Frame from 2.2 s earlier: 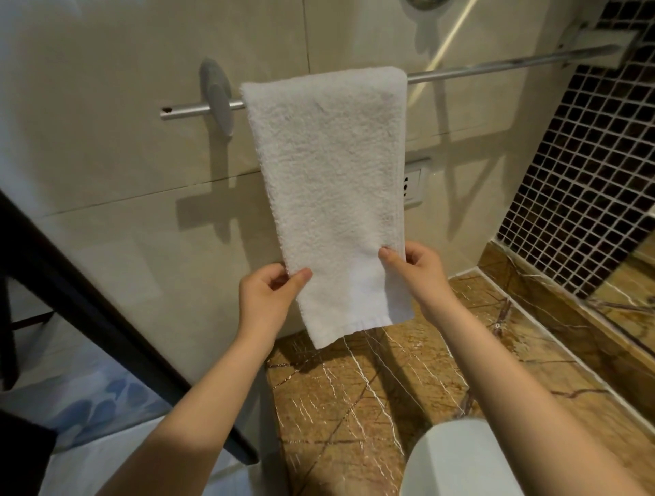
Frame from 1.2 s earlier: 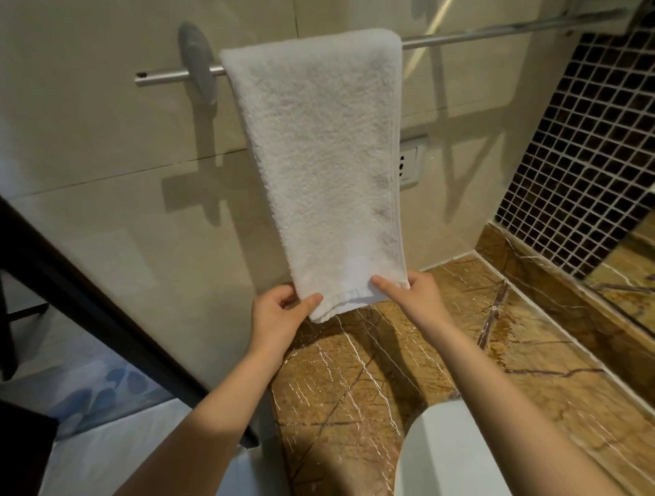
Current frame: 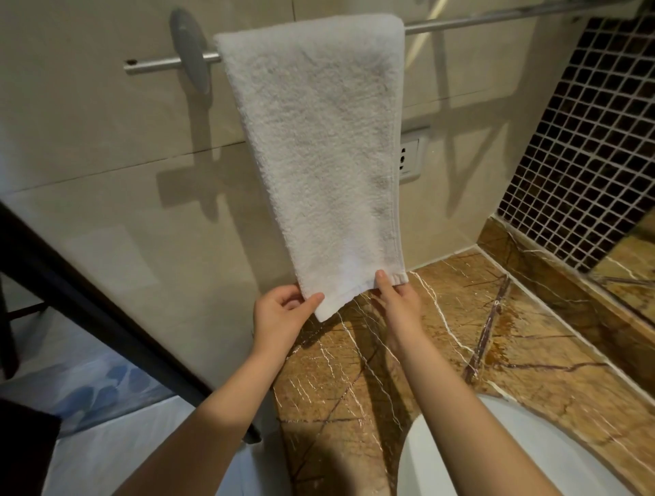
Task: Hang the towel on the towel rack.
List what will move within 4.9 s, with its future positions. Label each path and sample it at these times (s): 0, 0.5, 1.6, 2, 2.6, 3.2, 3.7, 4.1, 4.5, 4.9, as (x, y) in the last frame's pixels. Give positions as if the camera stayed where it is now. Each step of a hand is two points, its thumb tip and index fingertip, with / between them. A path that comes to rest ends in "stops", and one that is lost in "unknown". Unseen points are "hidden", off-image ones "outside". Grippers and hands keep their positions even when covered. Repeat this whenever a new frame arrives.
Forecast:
white hand towel: (325, 164) (330, 167) (332, 184) (342, 183) (359, 180) (380, 176) (406, 170) (422, 164) (440, 158) (463, 153)
left hand: (322, 296)/(316, 292) (323, 300)/(318, 296) (216, 46)/(228, 36) (229, 49)/(243, 44) (261, 40)/(274, 38) (295, 31)/(309, 34) (328, 34)/(344, 28) (359, 26)/(370, 23) (387, 26)/(397, 22) (418, 20)/(428, 14)
right hand: (375, 273)/(370, 280) (323, 309)/(328, 316) (312, 311)/(312, 314) (320, 309)/(317, 310) (333, 304)/(333, 309) (347, 299)/(345, 301) (366, 291)/(366, 294) (378, 285)/(378, 289) (392, 279)/(391, 282) (409, 272)/(406, 275)

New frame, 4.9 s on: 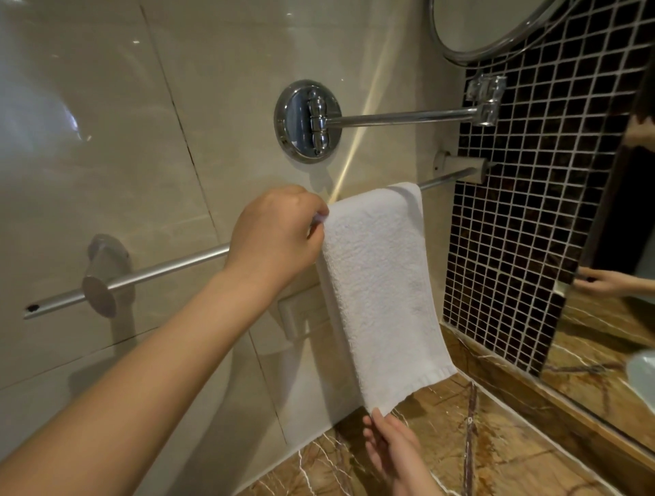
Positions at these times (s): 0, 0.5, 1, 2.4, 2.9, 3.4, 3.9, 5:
white hand towel: (385, 295) (408, 283) (431, 274) (442, 262) (443, 263) (449, 264) (438, 259) (438, 259)
left hand: (311, 219)/(321, 212) (347, 205)/(355, 200) (377, 196)/(382, 191) (397, 191)/(401, 187) (394, 196)/(397, 190) (396, 211)/(397, 195) (394, 244)/(388, 206) unknown
right hand: (366, 415)/(364, 419) (389, 398)/(388, 399) (411, 387)/(411, 389) (425, 366)/(422, 368) (427, 369)/(425, 372) (443, 382)/(438, 382) (444, 314)/(454, 283) outside

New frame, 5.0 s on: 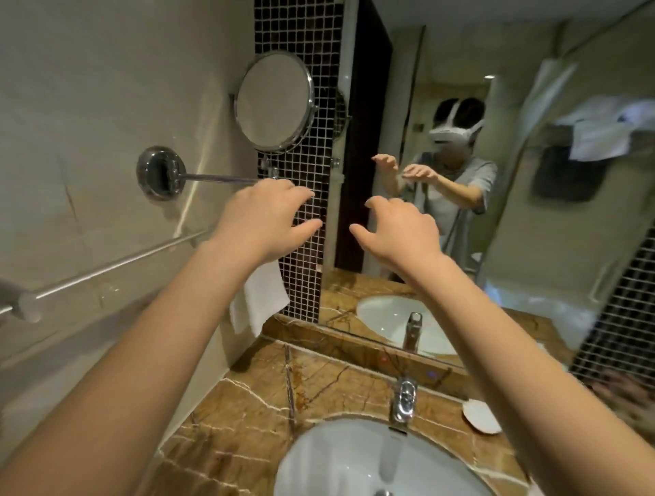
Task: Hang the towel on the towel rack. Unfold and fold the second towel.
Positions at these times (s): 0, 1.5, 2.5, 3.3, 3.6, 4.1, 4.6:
left hand: (321, 216)/(312, 185) outside outside/(588, 495) outside/(626, 474) outside/(590, 418) (610, 479)/(607, 452) outside
right hand: (351, 220)/(368, 200) outside outside outside/(629, 484) outside outside outside

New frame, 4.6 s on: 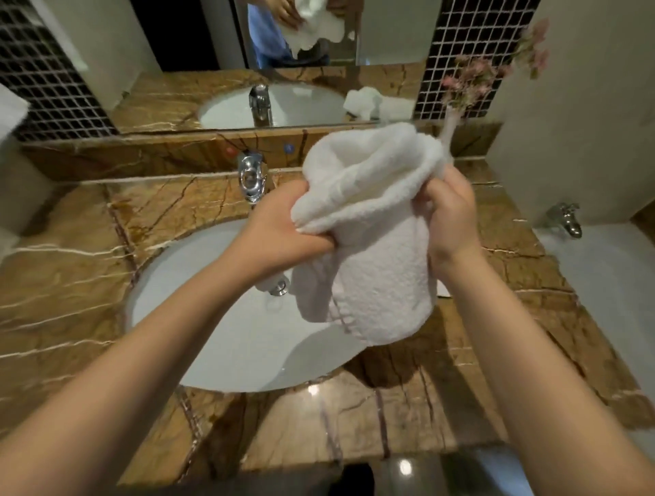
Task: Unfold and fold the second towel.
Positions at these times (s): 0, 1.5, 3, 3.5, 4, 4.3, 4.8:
white hand towel: (370, 233) (271, 408) (323, 399) (283, 405) (299, 406) (301, 406) (293, 408)
left hand: (327, 243)/(326, 212) (223, 364)/(234, 353) (262, 419)/(285, 399) (205, 432)/(178, 425) (264, 455)/(271, 395) (276, 489)/(282, 424) (164, 400)/(157, 358)
right hand: (415, 189)/(413, 184) (347, 373)/(323, 356) (344, 383)/(347, 353) (344, 384)/(349, 352) (357, 391)/(357, 353) (390, 380)/(386, 340) (280, 405)/(285, 368)

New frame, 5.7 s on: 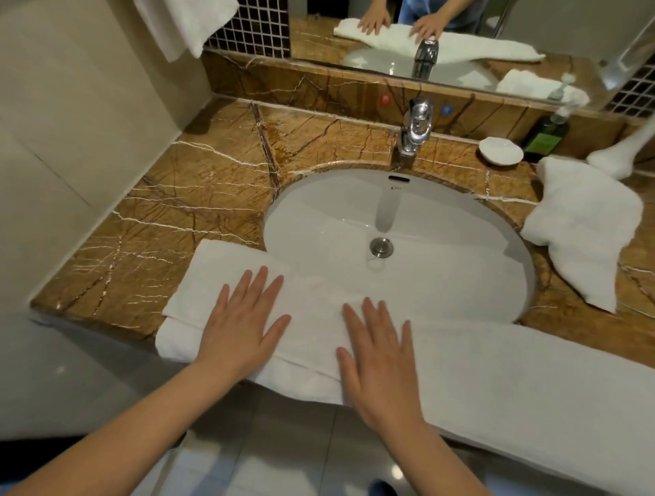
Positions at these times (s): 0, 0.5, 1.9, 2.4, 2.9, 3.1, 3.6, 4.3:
white hand towel: (422, 368) (416, 357) (348, 339) (349, 338) (350, 337) (348, 337) (351, 339) (373, 344)
left hand: (286, 314)/(278, 272) (284, 294)/(286, 263) (176, 321)/(184, 317) (165, 321)/(171, 314) (153, 326)/(148, 317) (143, 331)/(150, 319) (178, 320)/(189, 307) (204, 303)/(214, 277)
right hand: (343, 346)/(350, 311) (344, 329)/(350, 301) (211, 307)/(209, 299) (207, 324)/(194, 304) (214, 337)/(190, 307) (209, 337)/(185, 307) (217, 337)/(201, 313) (302, 342)/(291, 327)

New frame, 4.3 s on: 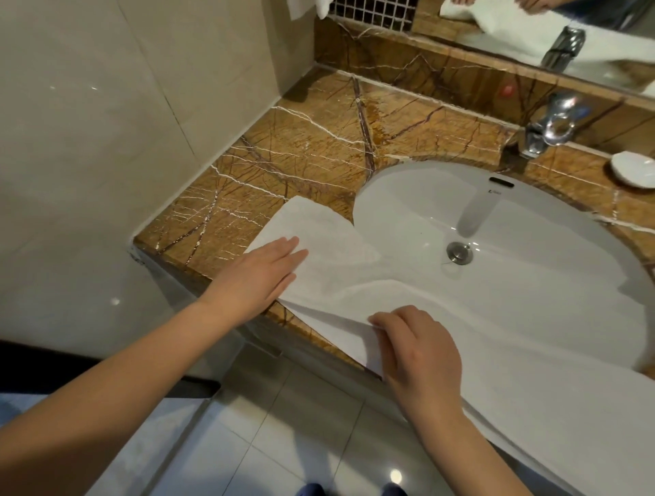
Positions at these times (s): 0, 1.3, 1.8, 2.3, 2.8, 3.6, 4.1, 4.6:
left hand: (291, 273)/(303, 249) (361, 313)/(372, 298) (361, 313)/(379, 289) (376, 353)/(377, 337) (370, 341)/(366, 338) (447, 398)/(443, 388) (466, 411)/(466, 406) (506, 431)/(503, 413)
right hand: (387, 336)/(380, 319) (409, 365)/(407, 345) (443, 378)/(435, 362) (433, 376)/(425, 368) (403, 351)/(404, 356) (493, 426)/(497, 409) (541, 453)/(537, 447) (584, 455)/(573, 428)

